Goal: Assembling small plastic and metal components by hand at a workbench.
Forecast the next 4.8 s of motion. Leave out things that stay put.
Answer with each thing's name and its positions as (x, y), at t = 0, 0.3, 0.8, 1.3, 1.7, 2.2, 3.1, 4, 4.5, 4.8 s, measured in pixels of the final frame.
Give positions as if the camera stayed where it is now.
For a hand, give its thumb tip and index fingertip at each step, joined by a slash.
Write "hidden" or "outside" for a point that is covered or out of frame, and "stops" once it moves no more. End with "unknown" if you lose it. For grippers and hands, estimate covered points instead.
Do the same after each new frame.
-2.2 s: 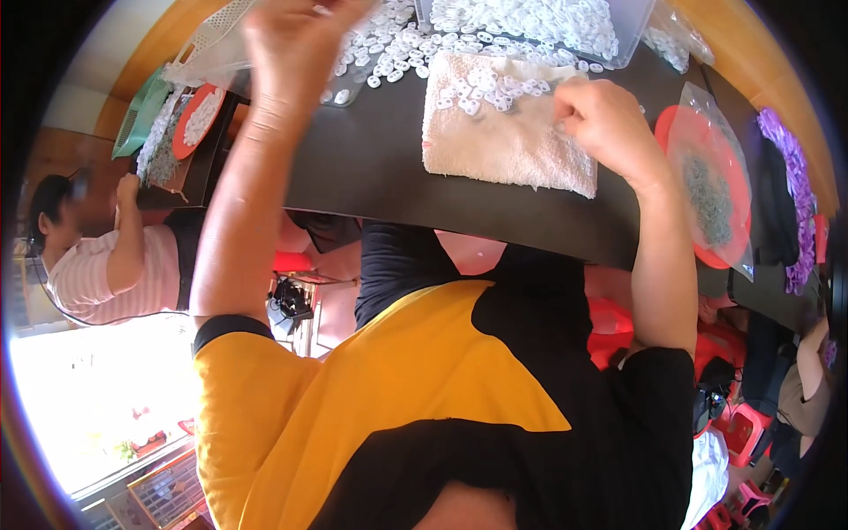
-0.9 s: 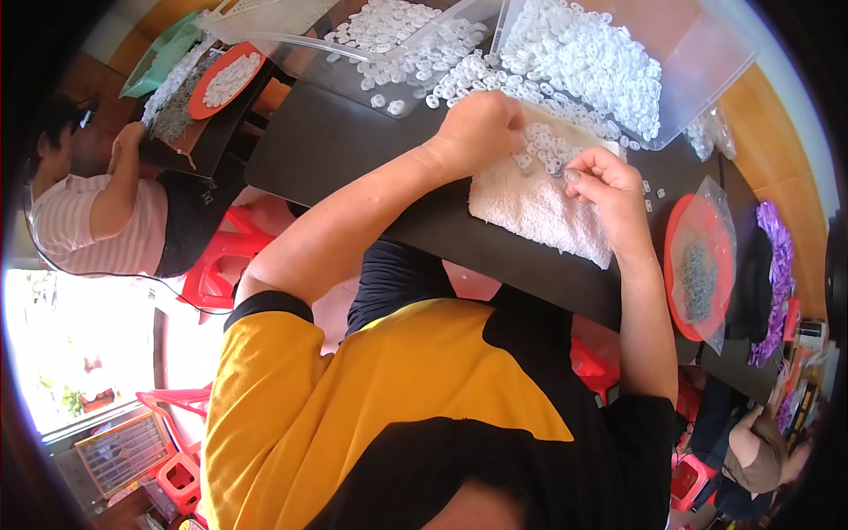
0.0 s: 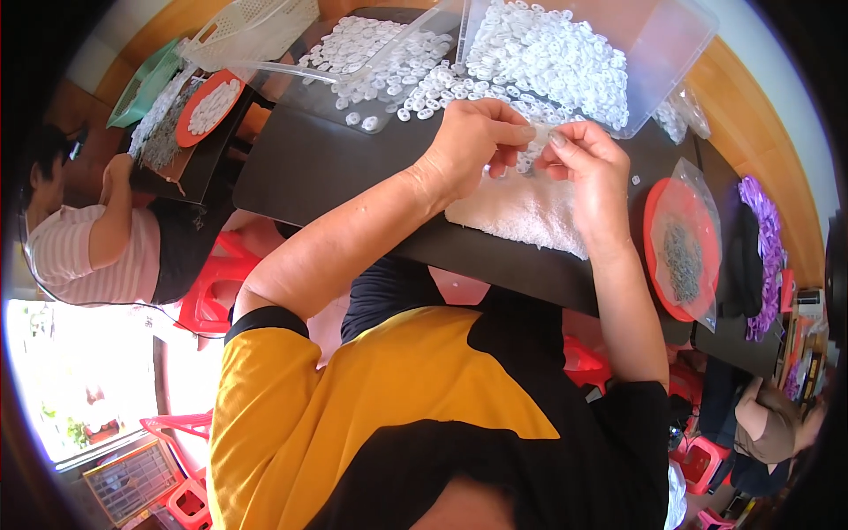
small clear plastic insert: (539, 134) (563, 138) (558, 149) (552, 145) (551, 143) (549, 143) (545, 145) (560, 159) (568, 167) (565, 170)
tiny metal spring: (550, 134) (569, 134) (561, 139) (558, 144) (556, 147) (556, 147) (550, 147) hidden hidden hidden
left hand: (528, 131)/(525, 134) (558, 138)/(554, 144) (556, 151)/(557, 160) (544, 137)/(542, 144) (545, 140)/(544, 146) (546, 147)/(542, 148) (543, 147)/(538, 152) (510, 111)/(507, 116) (560, 173)/(558, 171) (555, 194)/(554, 192)
right hand: (554, 137)/(551, 137) (576, 130)/(573, 129) (565, 136)/(564, 137) (563, 145)/(564, 147) (563, 148)/(566, 148) (564, 149)/(565, 147) (556, 148)/(558, 147) (590, 139)/(588, 137) (597, 132)/(602, 132) (602, 147)/(607, 147)

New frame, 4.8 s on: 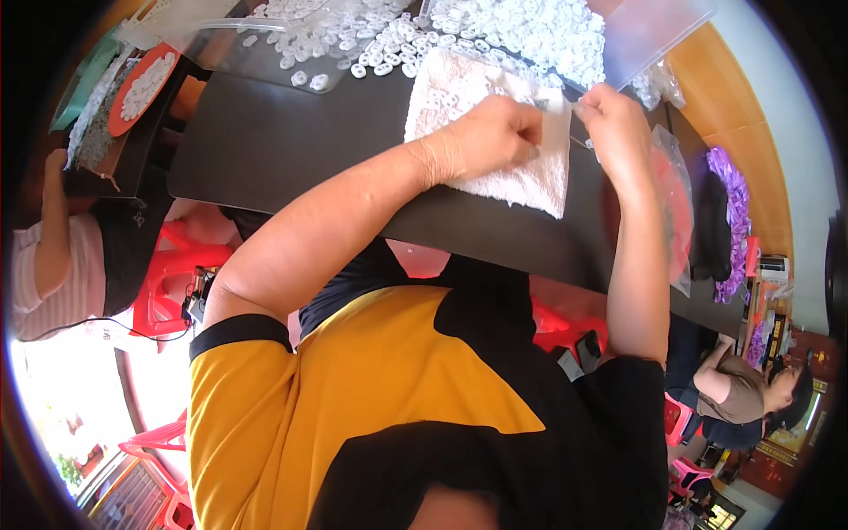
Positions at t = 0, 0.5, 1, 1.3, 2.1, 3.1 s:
white oval plastic housing: (575, 107) (572, 110) (569, 114) (553, 101) (538, 106) (540, 126)
small clear plastic insert: (546, 133) (539, 138) (536, 111) (531, 103) (530, 106) hidden
left hand: (533, 158)/(530, 155) (537, 142)/(532, 144) (529, 120)/(526, 119) (521, 101)/(517, 101) (527, 109)/(521, 108) (545, 150)/(542, 122)
right hand: (579, 110)/(584, 110) (562, 148)/(563, 144) (569, 110)/(568, 109) (559, 96)/(555, 96) (548, 102)/(544, 100) (556, 118)/(541, 136)

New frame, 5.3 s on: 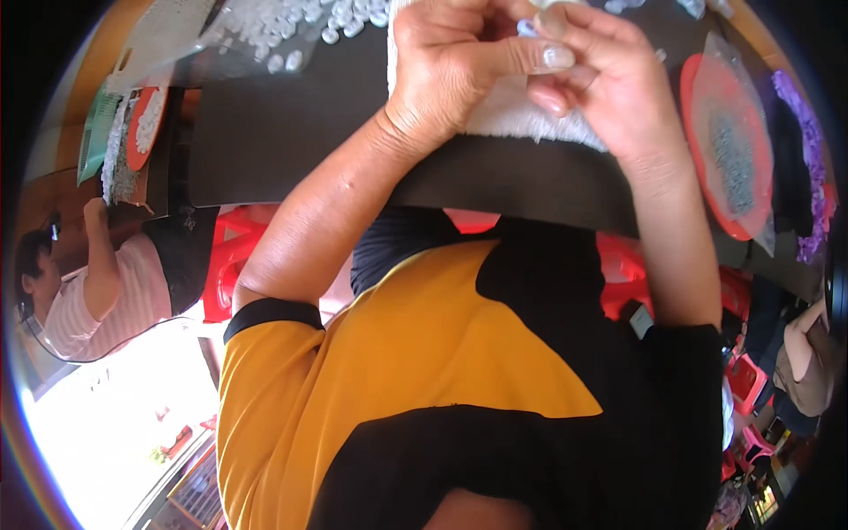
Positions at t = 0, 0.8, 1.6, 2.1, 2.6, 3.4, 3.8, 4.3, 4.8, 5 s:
white oval plastic housing: (527, 28) (540, 15) (565, 9) (551, 14) (561, 14) (560, 14) (543, 16) (595, 35) (633, 148) (638, 147)
left hand: (566, 49)/(541, 24) (533, 18)/(532, 29) (536, 16)/(532, 26) (537, 17)/(536, 25) (543, 17)/(542, 27) (542, 20)/(543, 27) (538, 22)/(531, 33) (532, 9)/(529, 20) (538, 16)/(538, 28) (538, 17)/(539, 28)
right hand: (599, 31)/(575, 52) (551, 11)/(544, 19) (572, 2)/(564, 17) (564, 9)/(553, 22) (567, 6)/(557, 18) (569, 6)/(564, 23) (550, 12)/(547, 28) (605, 32)/(601, 49) (635, 151)/(650, 158) (639, 151)/(651, 155)

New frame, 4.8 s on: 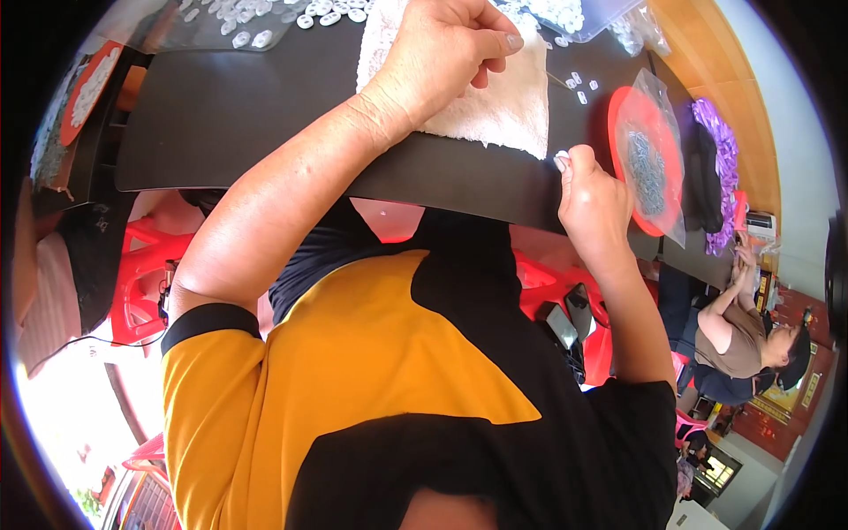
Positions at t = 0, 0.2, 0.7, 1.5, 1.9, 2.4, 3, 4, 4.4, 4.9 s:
white oval plastic housing: (562, 160) (566, 160) (561, 159) (565, 162) (563, 160) (565, 136) (554, 130) hidden hidden hidden
left hand: (513, 39)/(509, 48) (514, 39)/(510, 49) (521, 50)/(517, 55) (529, 55)/(526, 58) (532, 59)/(527, 64) (540, 143)/(556, 123) (544, 141)/(550, 121) (438, 18)/(431, 6) (426, 60)/(428, 48) (415, 65)/(418, 56)
right hand: (564, 163)/(577, 169) (566, 163)/(577, 167) (563, 163)/(578, 173) (570, 172)/(578, 168) (570, 171)/(577, 168) (571, 136)/(573, 152) (570, 125)/(558, 139) (489, 56)/(483, 52) (510, 49)/(506, 44) (498, 59)/(492, 54)

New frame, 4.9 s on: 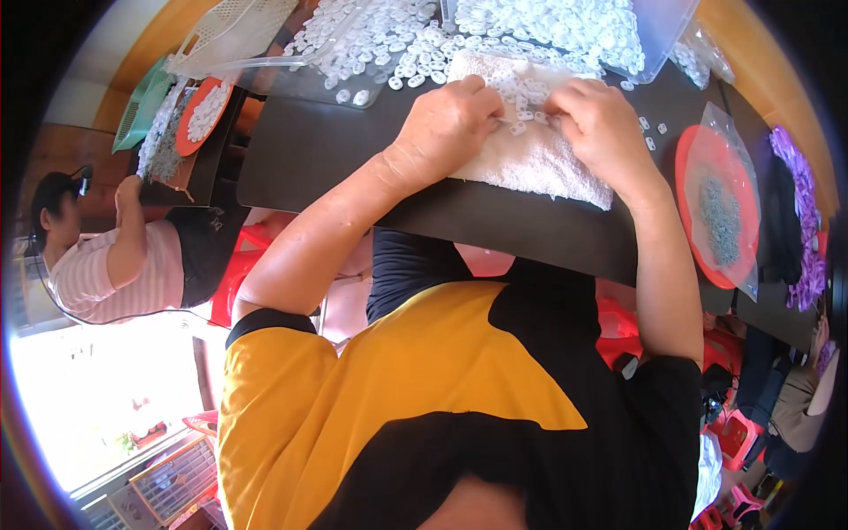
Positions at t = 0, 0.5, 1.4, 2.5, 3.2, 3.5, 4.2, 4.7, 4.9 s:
tiny metal spring: hidden (526, 114) (544, 94) (552, 101) (565, 82) (564, 83) (564, 86) stops
left hand: (493, 122)/(495, 114) (511, 113)/(507, 119) (527, 88)/(533, 106) (519, 122)/(513, 115) (547, 79)/(546, 81) (547, 86)/(546, 86) (542, 96)/(546, 88) (555, 95)/(554, 101) (553, 98)/(550, 101)
right hand: (564, 113)/(558, 109) (551, 116)/(536, 101) (555, 99)/(554, 92) (559, 105)/(556, 103) (572, 85)/(566, 85) (571, 82)/(568, 81) (575, 85)/(568, 79) (572, 85)/(566, 84) (570, 80)/(563, 90)

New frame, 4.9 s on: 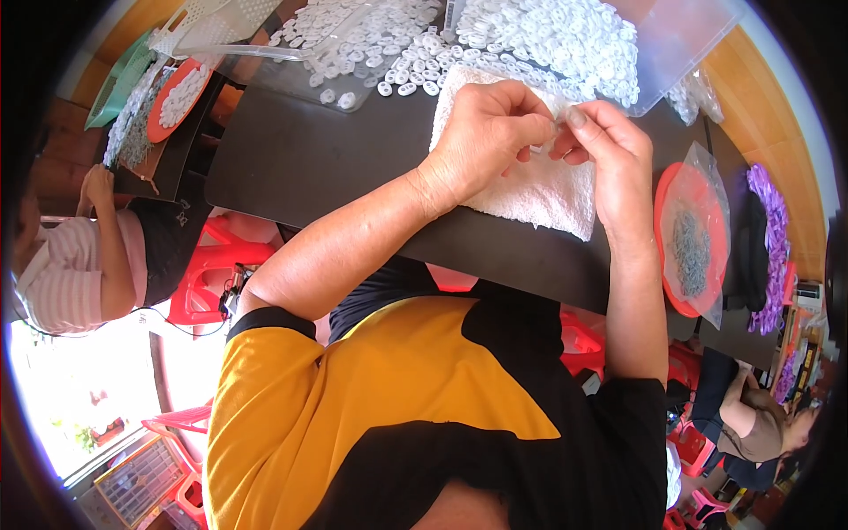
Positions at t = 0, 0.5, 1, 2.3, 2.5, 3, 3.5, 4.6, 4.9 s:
left hand: (550, 127)/(546, 130) (549, 128)/(546, 132) (550, 130)/(548, 128) (524, 108)/(526, 100) (510, 112)/(517, 99) (508, 105)/(514, 100) (514, 98)/(515, 95) (533, 121)/(538, 127) (539, 130)/(536, 142)
right hand: (572, 112)/(561, 120) (569, 123)/(560, 135) (575, 125)/(568, 127) (573, 152)/(558, 141) (547, 145)/(536, 138) (552, 157)/(537, 151) (551, 145)/(539, 139) (567, 133)/(560, 118) (568, 142)/(557, 116)

